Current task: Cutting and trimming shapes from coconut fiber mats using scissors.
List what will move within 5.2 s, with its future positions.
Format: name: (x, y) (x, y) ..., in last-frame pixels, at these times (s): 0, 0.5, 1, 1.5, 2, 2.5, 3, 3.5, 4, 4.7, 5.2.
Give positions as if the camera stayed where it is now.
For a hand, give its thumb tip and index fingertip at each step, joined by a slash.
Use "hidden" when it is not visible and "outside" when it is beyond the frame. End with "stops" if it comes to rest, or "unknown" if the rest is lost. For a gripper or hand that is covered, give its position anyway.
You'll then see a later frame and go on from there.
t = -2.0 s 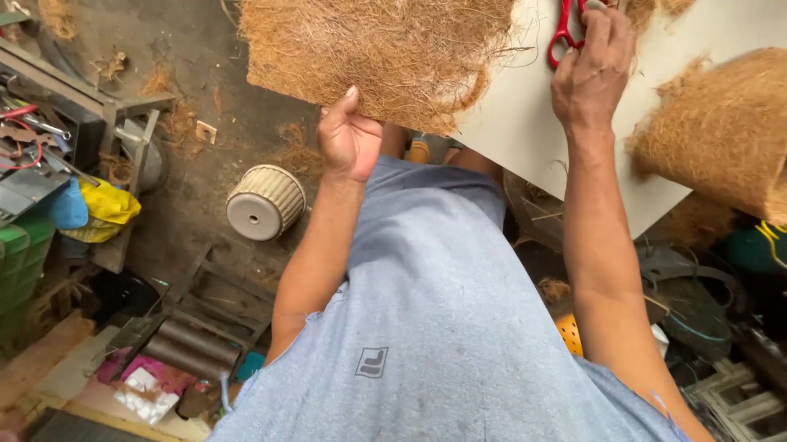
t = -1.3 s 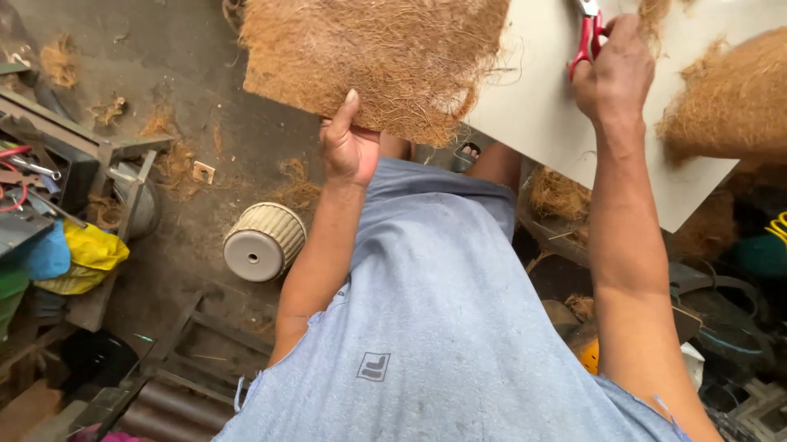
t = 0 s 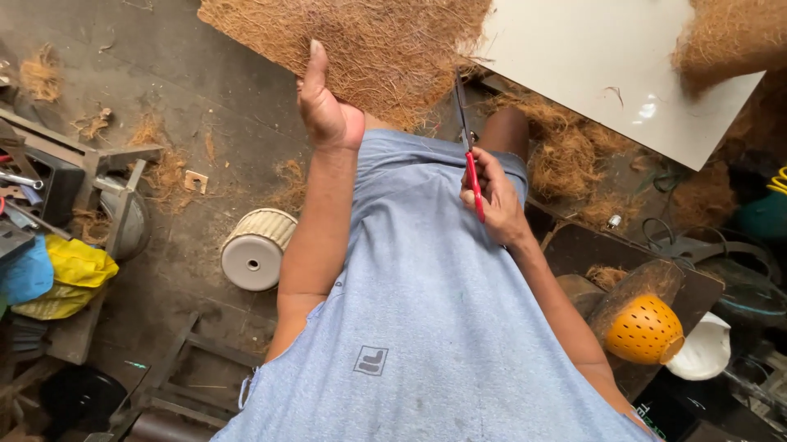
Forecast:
coconut fiber mat: (366, 47) (373, 46) (380, 43) (384, 45) (387, 50) (391, 54) (395, 54) (398, 55) (407, 63) stops
red-handled scissors: (469, 147) (470, 137) (474, 137) (476, 140) (479, 143) (480, 143) (480, 145) (482, 144) stops
left hand: (321, 52)/(314, 41) (328, 51)/(323, 39) (353, 54)/(351, 52) (360, 55)/(358, 56) (361, 57)/(359, 57) (367, 58)/(367, 64) (370, 60)/(368, 66) (372, 60)/(369, 65) (379, 66)/(376, 79) stops
right hand: (463, 194)/(469, 152) (466, 187)/(470, 140) (469, 186)/(475, 139) (472, 191)/(475, 143) (473, 193)/(475, 145) (474, 192)/(478, 146) (474, 192)/(479, 147) stops

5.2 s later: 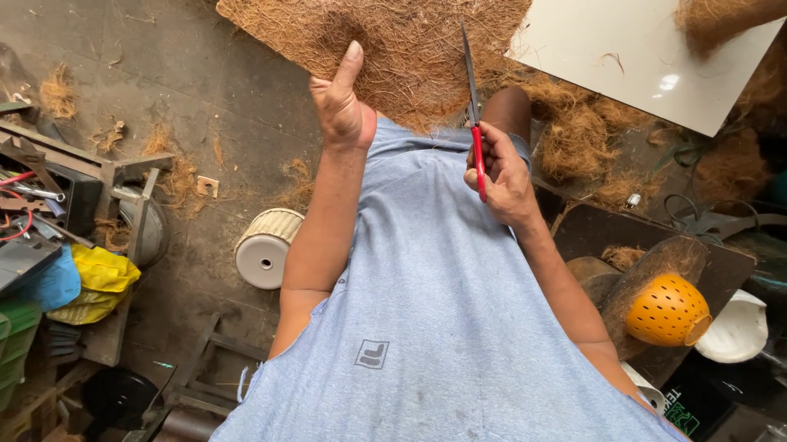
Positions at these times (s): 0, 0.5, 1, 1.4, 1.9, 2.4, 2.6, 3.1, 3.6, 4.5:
coconut fiber mat: (389, 47) (391, 49) (391, 49) (392, 53) (398, 58) (400, 57) (400, 59) (415, 66) (421, 86) (421, 94)
red-handled scissors: (476, 123) (477, 120) (476, 121) (476, 122) (480, 123) (481, 123) (484, 125) (490, 121) (496, 144) (495, 144)
left hand: (361, 55)/(358, 59) (365, 57)/(362, 67) (364, 57)/(360, 66) (364, 61)/(361, 65) (373, 64)/(370, 74) (373, 65)/(368, 80) (373, 65)/(369, 77) (388, 73)/(375, 92) (409, 99)/(391, 75) (420, 107)/(398, 87)
right hand: (465, 173)/(474, 125) (469, 171)/(475, 126) (466, 171)/(473, 127) (467, 175)/(474, 129) (472, 171)/(476, 131) (470, 174)/(478, 134) (472, 179)/(482, 131) (480, 173)/(485, 128) (494, 189)/(496, 157) (490, 187)/(492, 152)

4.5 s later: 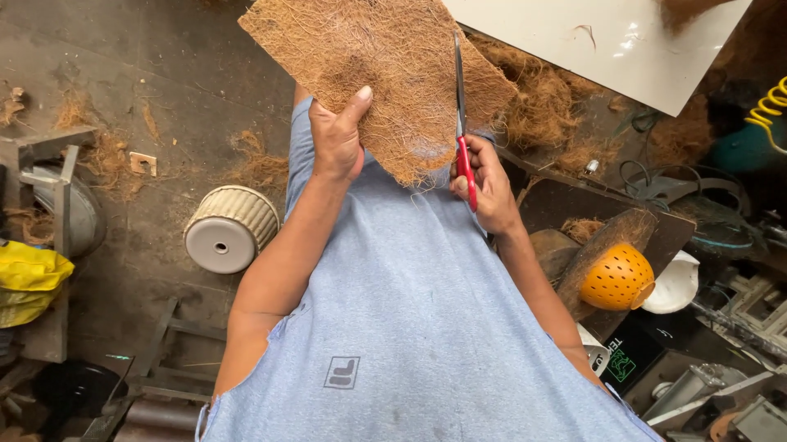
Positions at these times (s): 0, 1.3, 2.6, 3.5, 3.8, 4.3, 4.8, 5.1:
coconut fiber mat: (379, 74) (367, 73) (370, 74) (377, 84) (381, 87) stops
left hand: (378, 89)/(351, 65) (359, 84)/(342, 77) (364, 94)/(353, 86) (369, 100)/(344, 65) (370, 103)/(343, 66) (371, 105)/(338, 58) stops
right hand: (456, 182)/(459, 140) (447, 177)/(451, 135) (454, 177)/(456, 134) (461, 181)/(466, 134) (467, 178)/(471, 134) (471, 182)/(473, 136) stops

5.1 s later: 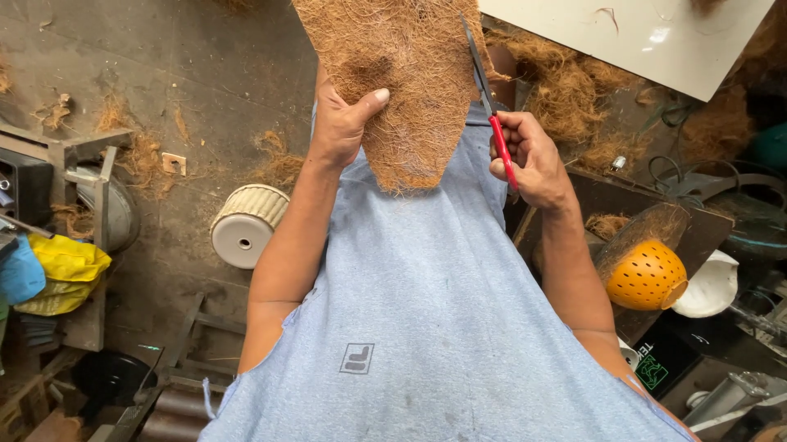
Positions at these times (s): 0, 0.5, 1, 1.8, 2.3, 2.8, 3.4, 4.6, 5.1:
coconut fiber mat: (400, 76) (398, 58) (395, 56) (398, 73) (395, 74) (395, 76) (393, 74) (405, 70) (406, 67)
red-handled scissors: (492, 112) (490, 114) (481, 115) (474, 121) (474, 122) (475, 123) (476, 120) (485, 113) (486, 109)
left hand: (388, 91)/(352, 40) (373, 65)/(356, 58) (366, 60)/(354, 27) (372, 71)/(330, 13) (372, 70)/(342, 15) (371, 71)/(340, 15) (369, 71)/(357, 38) (386, 77)/(356, 16) (386, 78)/(376, 41)
right hand: (490, 167)/(493, 120) (487, 169)/(491, 122) (478, 171)/(482, 127) (473, 169)/(475, 136) (474, 170)/(476, 134) (472, 173)/(475, 135) (474, 173)/(476, 131) (487, 169)/(486, 123) (486, 165)/(488, 119)

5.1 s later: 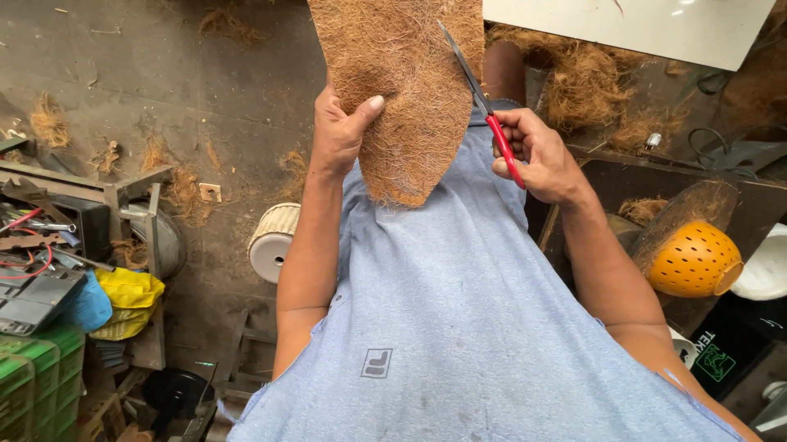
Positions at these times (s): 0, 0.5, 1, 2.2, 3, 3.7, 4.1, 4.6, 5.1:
coconut fiber mat: (401, 83) (403, 85) (417, 94) outside outside outside outside outside outside
red-handled scissors: (487, 112) (490, 113) (493, 105) outside outside outside outside outside outside
left hand: (383, 97)/(370, 63) (383, 98)/(368, 63) (393, 104)/(342, 40) (419, 23)/outside outside outside outside outside (369, 22)/(365, 27)
right hand: (492, 168)/(491, 121) (494, 170)/(494, 121) (497, 163)/(496, 116) (531, 67)/(536, 8) outside outside outside outside outside

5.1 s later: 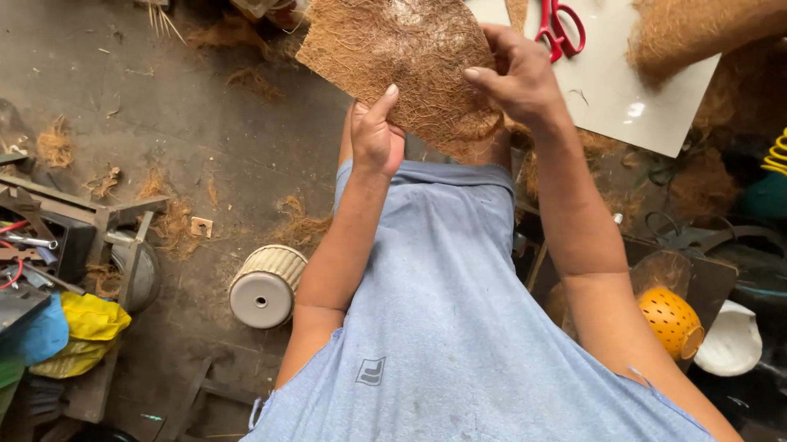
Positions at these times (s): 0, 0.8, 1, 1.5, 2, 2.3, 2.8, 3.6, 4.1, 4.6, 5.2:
coconut fiber mat: (416, 64) (426, 150) (425, 146) (431, 123) (429, 134) (416, 125) (395, 107) (388, 117) (396, 116) (389, 118) (401, 119)
left hand: (397, 87)/(393, 91) (386, 134)/(390, 106) (382, 135)/(386, 129) (366, 138)/(373, 113) (426, 154)/(426, 121) (436, 150)/(411, 120) (421, 138)/(393, 104) (395, 118)/(382, 105) (377, 109)/(365, 110) (389, 112)/(374, 107) (383, 105)/(366, 94)
right hand: (466, 72)/(474, 30) (465, 135)/(449, 111) (476, 122)/(462, 90) (454, 132)/(469, 119) (442, 141)/(433, 106) (453, 125)/(450, 105) (422, 148)/(436, 148) (433, 146)/(454, 143) (451, 142)/(465, 101) (427, 148)/(444, 129) (441, 146)/(457, 139)

